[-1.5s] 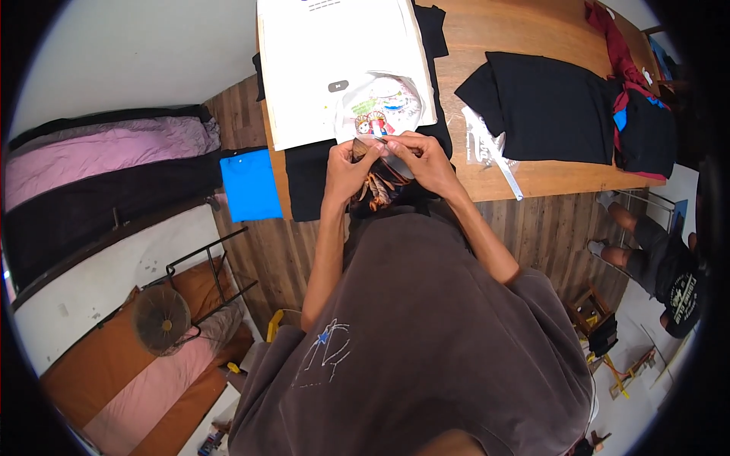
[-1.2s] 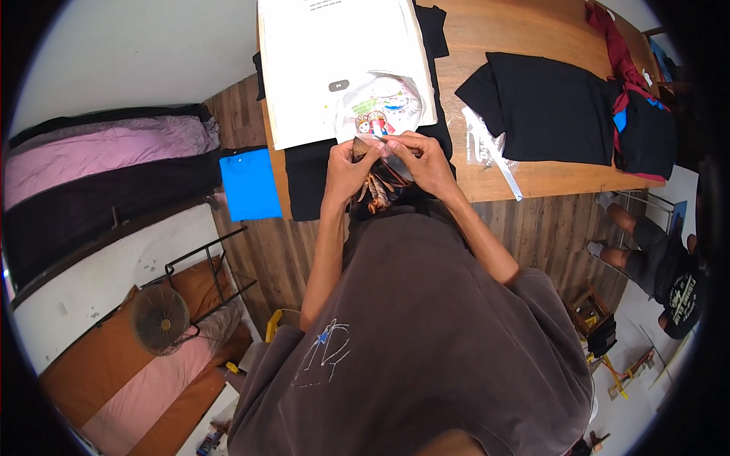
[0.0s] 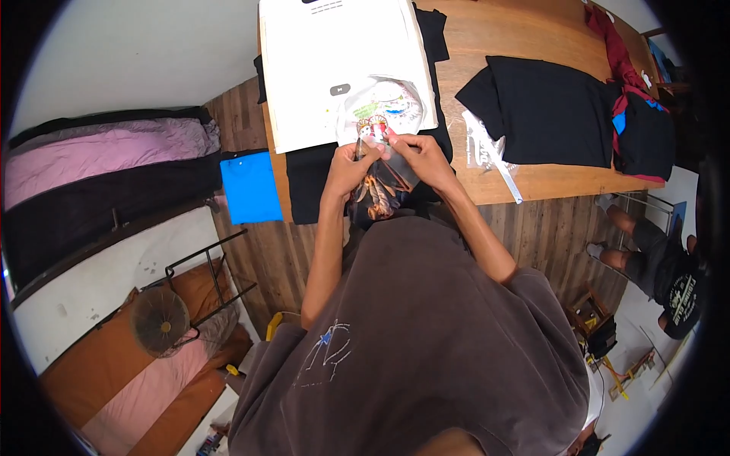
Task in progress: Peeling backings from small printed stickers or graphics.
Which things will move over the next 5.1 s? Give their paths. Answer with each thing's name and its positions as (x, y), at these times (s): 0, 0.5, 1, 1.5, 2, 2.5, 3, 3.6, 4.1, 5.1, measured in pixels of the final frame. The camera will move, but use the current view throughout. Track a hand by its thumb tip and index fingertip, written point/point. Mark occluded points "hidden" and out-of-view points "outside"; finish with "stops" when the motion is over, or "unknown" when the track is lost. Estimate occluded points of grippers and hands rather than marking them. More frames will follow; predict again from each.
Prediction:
dark printed sticker with orange graphic: (380, 186) (379, 184) (381, 186) (380, 187) (382, 189) (378, 202) (404, 195) (508, 180) (491, 156) (451, 122)
white plastic bowl of colorful stickers: (381, 111) (381, 111) (381, 111) (381, 111) (381, 111) (381, 111) (410, 126) (418, 121) (407, 126) (455, 123)
left hand: (378, 146)/(381, 154) (377, 146)/(380, 149) (380, 149)/(383, 151) (382, 150)/(383, 152) (383, 154)/(384, 155) (382, 171)/(383, 171) (407, 164)/(410, 163) (409, 123)/(382, 104) (380, 148)/(374, 137) (434, 169)/(429, 166)
right hand: (388, 141)/(383, 140) (386, 147)/(381, 146) (386, 145)/(381, 140) (385, 145)/(380, 138) (388, 136)/(383, 139) (396, 120)/(402, 130) (455, 122)/(446, 136) (509, 176)/(509, 169) (492, 147)/(490, 140) (433, 119)/(454, 107)

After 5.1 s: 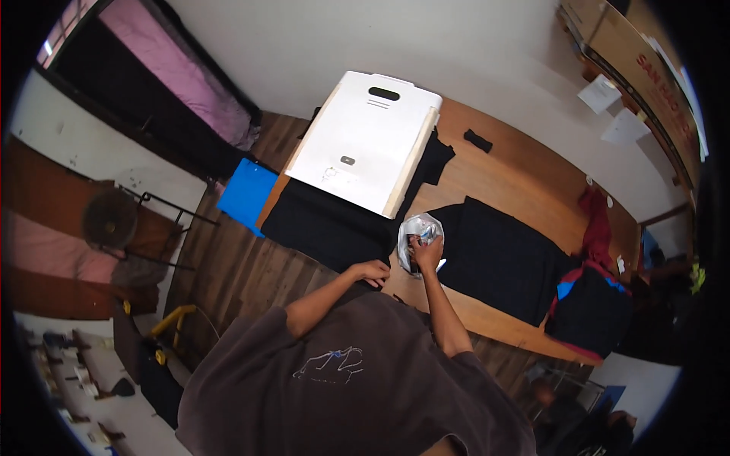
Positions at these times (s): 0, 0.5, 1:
dark printed sticker with orange graphic: (419, 242) (439, 254) (457, 270)
white plastic bowl of colorful stickers: (420, 243) (439, 251) (458, 266)
left hand: (384, 275)/(382, 272) (321, 223)/(321, 222) (341, 259)/(344, 249)
right hand: (407, 234)/(431, 233) (437, 250)/(446, 247) (394, 211)/(392, 215)

